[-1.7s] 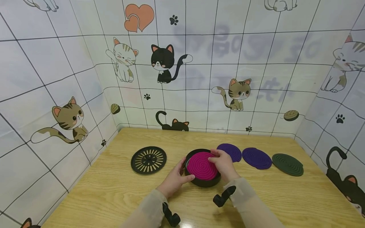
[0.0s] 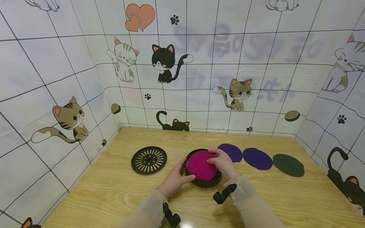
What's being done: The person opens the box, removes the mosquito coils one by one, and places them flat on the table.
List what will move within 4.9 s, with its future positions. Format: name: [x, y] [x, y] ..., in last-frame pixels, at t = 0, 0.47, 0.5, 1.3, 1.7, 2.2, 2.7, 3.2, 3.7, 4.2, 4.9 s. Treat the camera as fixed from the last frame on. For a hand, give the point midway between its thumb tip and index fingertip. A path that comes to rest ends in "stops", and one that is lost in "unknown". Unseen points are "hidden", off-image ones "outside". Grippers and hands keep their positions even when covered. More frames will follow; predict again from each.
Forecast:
pink mosquito coil: [202, 165] [202, 165] [202, 165] [204, 162] [211, 159] [225, 158] [242, 161] [246, 170] [242, 176] stops
right hand: [210, 156] [211, 157] [211, 157] [214, 154] [221, 151] [235, 152] [251, 155] [254, 164] [252, 170] stops

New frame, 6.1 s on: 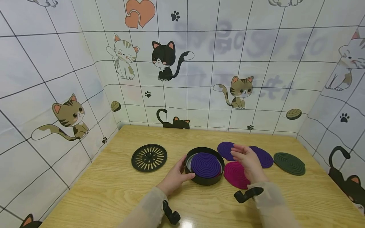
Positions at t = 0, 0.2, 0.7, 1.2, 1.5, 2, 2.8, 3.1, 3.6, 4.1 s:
right hand: [235, 148] [226, 148] [212, 151] [209, 153] stops

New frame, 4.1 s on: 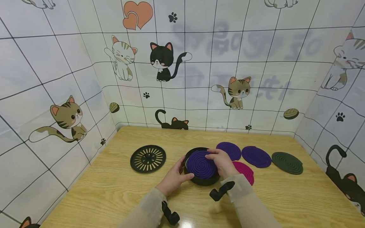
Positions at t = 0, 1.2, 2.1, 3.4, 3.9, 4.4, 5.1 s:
purple mosquito coil: [201, 164] [203, 163] [224, 157] hidden [273, 179] stops
right hand: [209, 153] [210, 154] [233, 150] unknown

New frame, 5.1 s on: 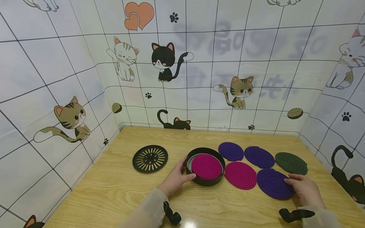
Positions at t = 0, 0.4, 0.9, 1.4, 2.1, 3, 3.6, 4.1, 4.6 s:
right hand: [290, 177] [292, 177] [293, 177] [293, 176] [249, 152] [214, 150] [211, 152] stops

